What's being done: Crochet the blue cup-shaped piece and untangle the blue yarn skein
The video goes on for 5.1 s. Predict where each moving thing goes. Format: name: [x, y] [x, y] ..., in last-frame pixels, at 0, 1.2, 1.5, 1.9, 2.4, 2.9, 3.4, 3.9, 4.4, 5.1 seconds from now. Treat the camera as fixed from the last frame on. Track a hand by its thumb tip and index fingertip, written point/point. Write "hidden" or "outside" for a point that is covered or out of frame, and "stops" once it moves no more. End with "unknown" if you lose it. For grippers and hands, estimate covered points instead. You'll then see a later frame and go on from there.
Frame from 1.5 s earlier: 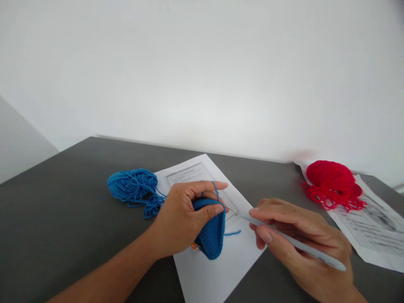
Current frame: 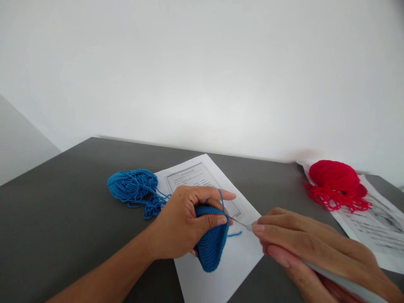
blue crocheted cup-shaped piece: [211, 239] [212, 249] [213, 255] [212, 258] [213, 245] [215, 244] [217, 246] [218, 247] [222, 234] [212, 245]
gray crochet hook: [306, 262] [314, 255] [305, 231] [284, 217] [304, 229] [265, 209] [265, 230] [256, 218] [265, 227] [248, 251]
left hand: [232, 219]/[236, 199] [236, 228]/[237, 222] [240, 234]/[236, 225] [240, 237]/[241, 221] [235, 222]/[236, 206] [237, 218]/[237, 204] [234, 219]/[236, 206] [245, 225]/[239, 209] [226, 207]/[227, 203] [233, 209]/[234, 187]
right hand: [272, 247]/[258, 237] [282, 244]/[269, 239] [294, 225]/[278, 221] [282, 203]/[266, 214] [292, 220]/[276, 217] [266, 195]/[254, 202] [253, 217]/[248, 217] [260, 205]/[251, 209] [254, 210]/[241, 209] [234, 256]/[234, 233]

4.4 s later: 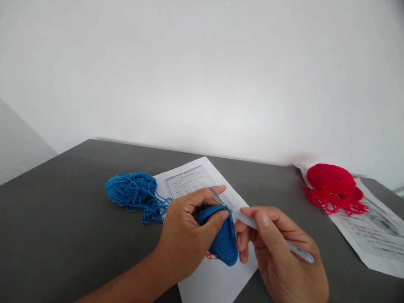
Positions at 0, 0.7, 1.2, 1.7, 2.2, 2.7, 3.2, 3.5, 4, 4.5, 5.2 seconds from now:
blue crocheted cup-shaped piece: [222, 238] [214, 250] [205, 236] [200, 235] [193, 240] [192, 240] [193, 248] [198, 245] [220, 244] [223, 244] [225, 243]
gray crochet hook: [265, 231] [249, 256] [273, 237] [283, 239] [287, 246] [284, 250] [295, 248] [281, 225] [257, 217] stops
left hand: [226, 211]/[227, 206] [234, 213]/[234, 191] [230, 208]/[228, 190] [228, 212]/[225, 200] [225, 222]/[221, 216] [227, 222]/[223, 218] [227, 231]/[226, 225] [228, 225]/[226, 221] [243, 220]/[234, 217] [241, 217]/[234, 204] [230, 212]/[228, 191]
right hand: [255, 214]/[242, 213] [235, 261]/[236, 238] [253, 236]/[245, 215] [260, 238]/[249, 221] [260, 245]/[245, 227] [261, 250]/[246, 232] [269, 251]/[258, 238] [276, 212]/[262, 217] [251, 207]/[241, 206] [253, 209]/[242, 202] [249, 215]/[241, 204]

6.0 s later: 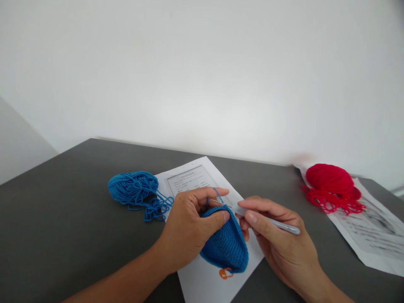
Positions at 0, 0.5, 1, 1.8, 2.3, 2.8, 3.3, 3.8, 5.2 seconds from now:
blue crocheted cup-shaped piece: [226, 241] [227, 244] [223, 241] [224, 232] [222, 224] [219, 227] [220, 232] [222, 235] [216, 226]
gray crochet hook: [259, 217] [275, 221] [278, 222] [272, 227] [257, 238] [248, 243] [243, 234] [254, 241] [232, 217]
left hand: [232, 215]/[230, 195] [234, 217]/[232, 198] [229, 215]/[229, 197] [224, 205]/[224, 191] [216, 201]/[220, 190] [227, 207]/[222, 182] [234, 204]/[218, 180] [235, 205]/[222, 180] [221, 198]/[218, 175]
right hand: [245, 215]/[241, 206] [255, 219]/[250, 210] [255, 218]/[250, 212] [250, 220]/[242, 215] [241, 229]/[227, 216] [237, 228]/[227, 219] [244, 232]/[227, 222] [247, 228]/[233, 223] [246, 267]/[225, 235]

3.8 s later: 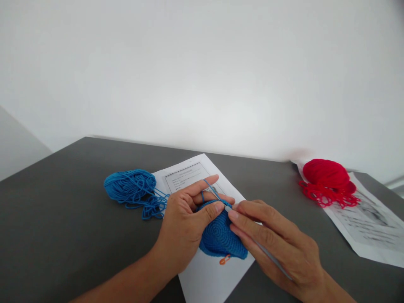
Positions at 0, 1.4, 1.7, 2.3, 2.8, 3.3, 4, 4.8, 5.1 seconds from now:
blue crocheted cup-shaped piece: [220, 231] [214, 222] [212, 220] [212, 236] [216, 237] [219, 234] [215, 224] [209, 226] [214, 222]
gray crochet hook: [251, 237] [229, 213] [234, 216] [284, 227] [258, 209] [253, 209] [254, 228] [234, 229] [251, 244]
left hand: [232, 201]/[220, 177] [218, 194]/[216, 172] [218, 197]/[226, 184] [227, 211]/[236, 203] [225, 205]/[231, 186] [225, 203]/[226, 183] [222, 197]/[218, 182] [232, 205]/[232, 185] [232, 201]/[228, 177]
right hand: [244, 224]/[230, 220] [243, 262]/[223, 231] [255, 253]/[227, 238] [256, 225]/[251, 223] [259, 202]/[252, 204] [249, 199]/[237, 201] [237, 220]/[228, 209] [240, 250]/[216, 234] [242, 241]/[228, 221]

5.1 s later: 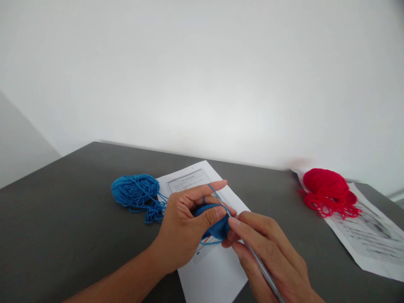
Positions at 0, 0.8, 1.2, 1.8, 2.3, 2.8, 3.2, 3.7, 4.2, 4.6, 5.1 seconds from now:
blue crocheted cup-shaped piece: [216, 226] [207, 232] [213, 233] [212, 234] [212, 233] [210, 233] [207, 231] [203, 230] [201, 235] [202, 237] [206, 240]
gray crochet hook: [249, 247] [243, 251] [252, 249] [257, 247] [262, 240] [269, 236] [272, 235] [275, 240] [278, 237] [279, 234] [278, 224]
left hand: [232, 206]/[228, 184] [230, 212]/[230, 193] [231, 207]/[228, 188] [231, 209]/[228, 188] [231, 210]/[228, 189] [231, 209]/[229, 189] [228, 209]/[227, 192] [223, 214]/[224, 202] [224, 219]/[225, 211] [226, 220]/[223, 215] [230, 223]/[227, 214]
right hand: [242, 245]/[228, 224] [234, 254]/[227, 234] [240, 243]/[231, 219] [244, 242]/[231, 219] [247, 236]/[236, 216] [254, 236]/[246, 220] [257, 234]/[248, 219] [257, 238]/[244, 221] [257, 236]/[246, 224] [256, 231]/[248, 222] [270, 219]/[258, 215]

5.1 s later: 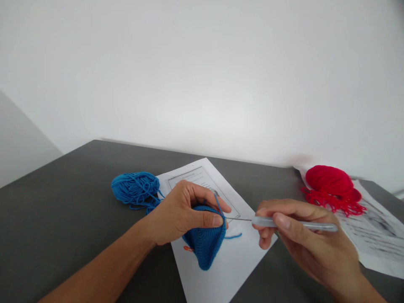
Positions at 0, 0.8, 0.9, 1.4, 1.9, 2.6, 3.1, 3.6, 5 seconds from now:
blue crocheted cup-shaped piece: [206, 238] [222, 232] [221, 230] [222, 233] [223, 235] [222, 239] [220, 236] [219, 231] [218, 235]
gray crochet hook: [281, 223] [256, 210] [256, 209] [256, 212] [256, 213] [263, 217] [268, 220] [270, 222] [251, 244]
left hand: [230, 221]/[228, 212] [238, 209]/[231, 209] [238, 208]/[232, 208] [232, 207]/[227, 190] [230, 210]/[228, 192] [230, 212]/[228, 193] [228, 210]/[226, 195] [225, 205]/[222, 193] [233, 203]/[224, 183]
right hand: [272, 217]/[259, 213] [251, 204]/[244, 199] [251, 204]/[244, 198] [248, 209]/[242, 201] [246, 210]/[240, 202] [249, 216]/[244, 206] [250, 215]/[245, 209] [249, 215]/[245, 209] [241, 233]/[230, 223]

